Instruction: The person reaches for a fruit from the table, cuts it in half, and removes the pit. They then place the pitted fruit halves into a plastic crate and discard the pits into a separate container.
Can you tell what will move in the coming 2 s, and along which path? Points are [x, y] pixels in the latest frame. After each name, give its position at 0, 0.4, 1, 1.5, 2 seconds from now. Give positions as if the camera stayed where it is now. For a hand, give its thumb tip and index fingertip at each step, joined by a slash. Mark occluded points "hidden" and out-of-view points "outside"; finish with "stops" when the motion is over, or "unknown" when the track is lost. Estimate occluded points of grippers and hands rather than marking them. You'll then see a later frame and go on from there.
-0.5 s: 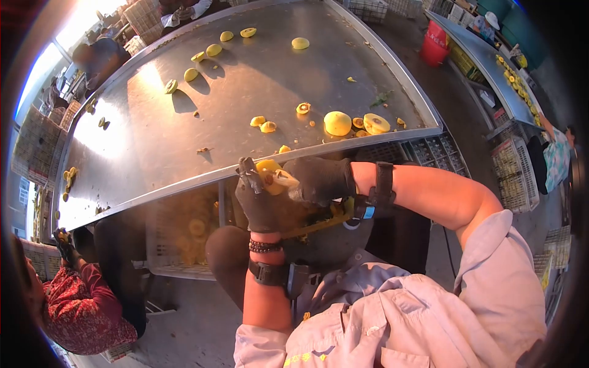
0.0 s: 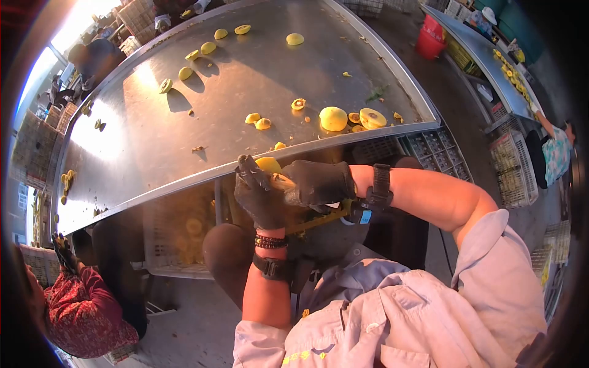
yellow peeled peach half: [268, 170] [277, 173] [269, 182] [242, 196] hidden
pitting knife with pale handle: [286, 185] [292, 190] [282, 203] [298, 188] hidden
left hand: [259, 170]/[242, 153] [269, 167]/[267, 159] [254, 176]/[264, 172] [220, 191]/[238, 188] [181, 204]/[198, 190]
right hand: [287, 202]/[294, 202] [288, 209]/[294, 209] [278, 216]/[277, 206] [292, 197]/[289, 198] [318, 213]/[315, 203]

